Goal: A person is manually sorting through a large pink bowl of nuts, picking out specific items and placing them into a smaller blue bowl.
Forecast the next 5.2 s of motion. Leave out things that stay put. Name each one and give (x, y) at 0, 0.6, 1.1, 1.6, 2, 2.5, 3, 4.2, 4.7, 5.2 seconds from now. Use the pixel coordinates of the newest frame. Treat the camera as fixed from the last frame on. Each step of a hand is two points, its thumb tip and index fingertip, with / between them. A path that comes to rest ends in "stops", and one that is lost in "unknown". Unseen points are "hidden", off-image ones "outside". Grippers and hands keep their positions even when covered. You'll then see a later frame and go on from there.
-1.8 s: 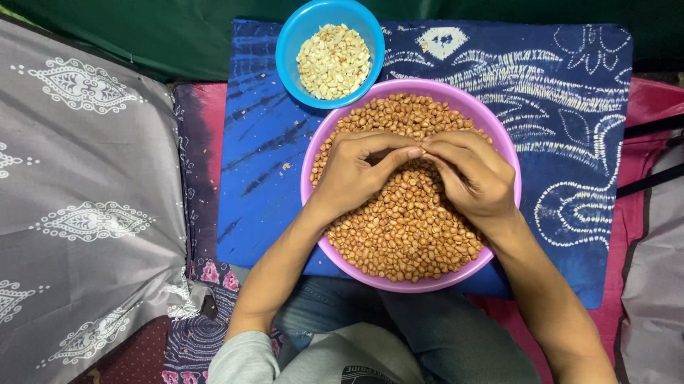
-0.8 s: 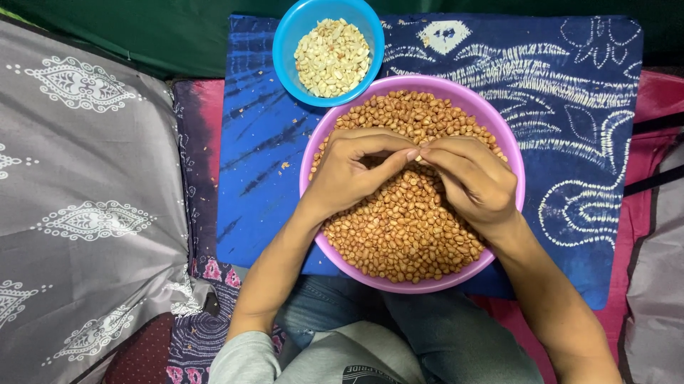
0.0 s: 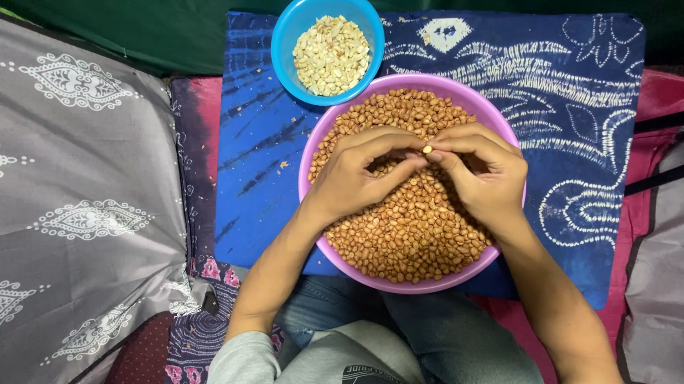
left hand: (416, 163)/(424, 148) (414, 158)/(423, 154) (400, 151)/(420, 150) (410, 154)/(416, 148) (411, 153)/(414, 143) (409, 152)/(417, 146) (411, 151)/(417, 147) (416, 149)/(423, 144) (418, 161)/(422, 154) (413, 148)/(421, 147)

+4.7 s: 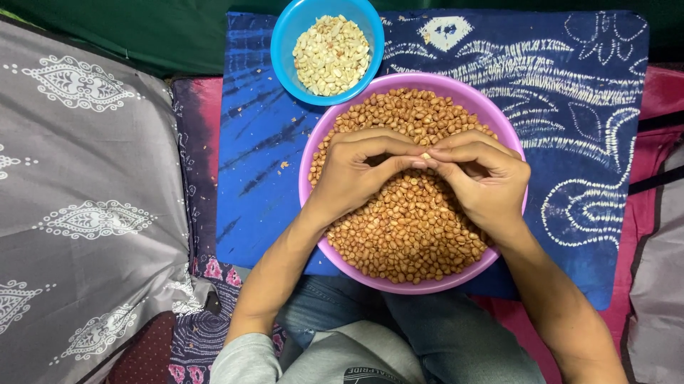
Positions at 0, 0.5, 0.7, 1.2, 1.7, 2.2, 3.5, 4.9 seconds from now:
pale peanut kernel: (425, 156) (424, 155) (427, 149) (430, 148) (434, 145) (431, 151) hidden (410, 146)
left hand: (418, 161)/(423, 154) (413, 148)/(421, 147) (415, 147)/(422, 145) (414, 148)/(423, 144) (405, 152)/(422, 147) (416, 167)/(422, 140) (410, 153)/(419, 146) (414, 151)/(390, 143)
right hand: (430, 158)/(435, 157) (429, 158)/(433, 153) (434, 153)/(437, 143) (436, 155)/(442, 146) (434, 151)/(443, 139) (429, 157)/(434, 146) (432, 155)/(435, 151) (419, 153)/(424, 153)

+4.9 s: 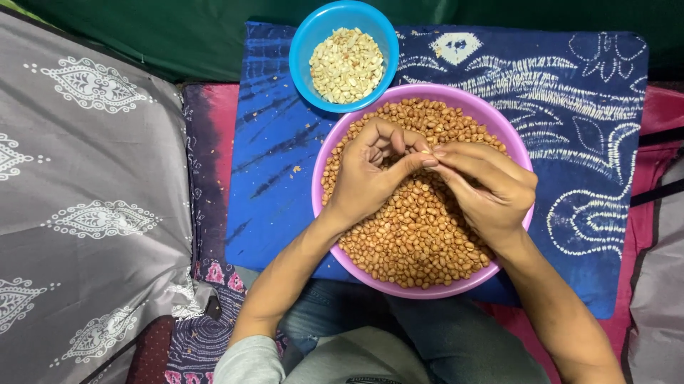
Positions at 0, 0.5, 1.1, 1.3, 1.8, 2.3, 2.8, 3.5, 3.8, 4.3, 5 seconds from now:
pale peanut kernel: (425, 153) (406, 134) (394, 152) (387, 145) hidden hidden hidden hidden hidden hidden hidden
left hand: (429, 157)/(406, 149) (404, 139)/(403, 106) (396, 162)/(396, 127) (390, 151)/(397, 128) (367, 144)/(373, 133) (331, 96)/(328, 83) (366, 147)/(376, 121) (378, 144)/(399, 131) (386, 162)/(401, 133) (389, 179)/(402, 145) (405, 196)/(417, 157)
right hand: (433, 160)/(439, 160) (415, 151)/(425, 146) (415, 158)/(409, 151) (411, 162)/(406, 152) (380, 159)/(375, 147) (358, 96)/(345, 91) (429, 127)/(412, 103) (450, 154)/(424, 121) (476, 161)/(442, 122) (442, 183)/(419, 158) (475, 165)/(446, 145)

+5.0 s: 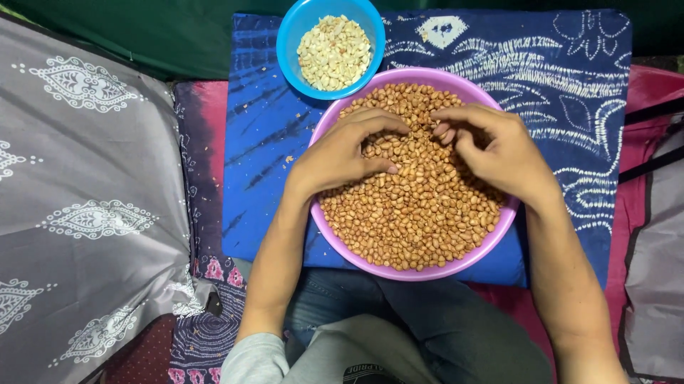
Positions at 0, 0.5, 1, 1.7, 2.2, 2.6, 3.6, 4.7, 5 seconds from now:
left hand: (397, 170)/(407, 132) (400, 152)/(406, 122) (395, 128)/(406, 122) (430, 135)/(433, 115) (414, 115)/(407, 97) (416, 112)/(419, 104) (419, 125)/(417, 111) (391, 97)/(401, 82) (393, 103)/(431, 99)
right hand: (463, 137)/(434, 119) (428, 145)/(420, 117) (421, 139)/(421, 114) (430, 130)/(449, 120) (413, 111)/(411, 105) (422, 115)/(420, 107) (424, 118)/(428, 116) (472, 117)/(444, 86) (460, 136)/(429, 87)

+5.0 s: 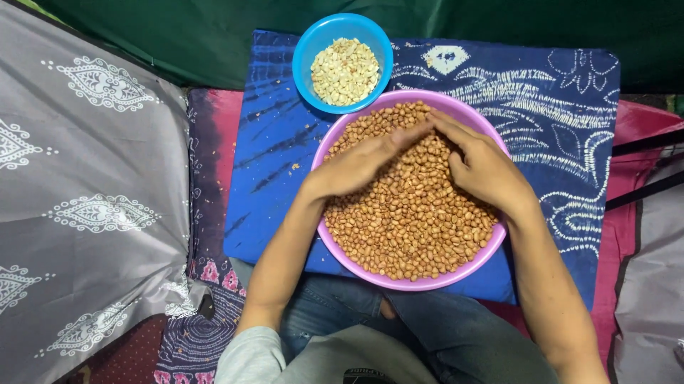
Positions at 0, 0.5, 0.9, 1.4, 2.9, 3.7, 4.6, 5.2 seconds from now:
left hand: (400, 128)/(432, 126) (372, 109)/(387, 115) (359, 187)/(369, 153) (338, 163)/(348, 141) (393, 166)/(398, 152) (398, 156)/(407, 151) (393, 146)/(404, 145) (389, 161)/(400, 151)
right hand: (458, 160)/(430, 116) (410, 200)/(391, 195) (422, 161)/(410, 156) (393, 166)/(386, 161) (414, 165)/(409, 140) (412, 157)/(410, 149) (438, 142)/(424, 137) (433, 166)/(422, 156)

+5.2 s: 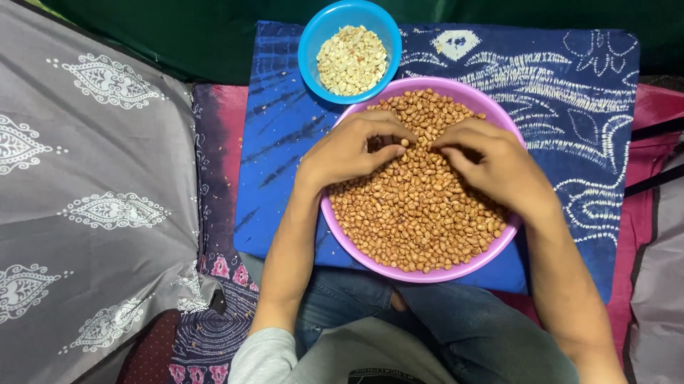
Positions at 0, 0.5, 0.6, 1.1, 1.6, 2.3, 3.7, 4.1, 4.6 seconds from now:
left hand: (404, 150)/(414, 140) (391, 135)/(405, 120) (390, 140)/(405, 125) (394, 148)/(404, 134) (392, 146)/(407, 132) (413, 148)/(416, 143) (402, 141)/(410, 129) (424, 143)/(431, 124) (424, 140)/(435, 130)
right hand: (448, 155)/(436, 145) (443, 149)/(430, 135) (434, 152)/(421, 140) (427, 149)/(414, 137) (438, 145)/(428, 118) (458, 153)/(436, 143) (444, 137)/(427, 117) (440, 140)/(419, 93) (432, 143)/(437, 88)

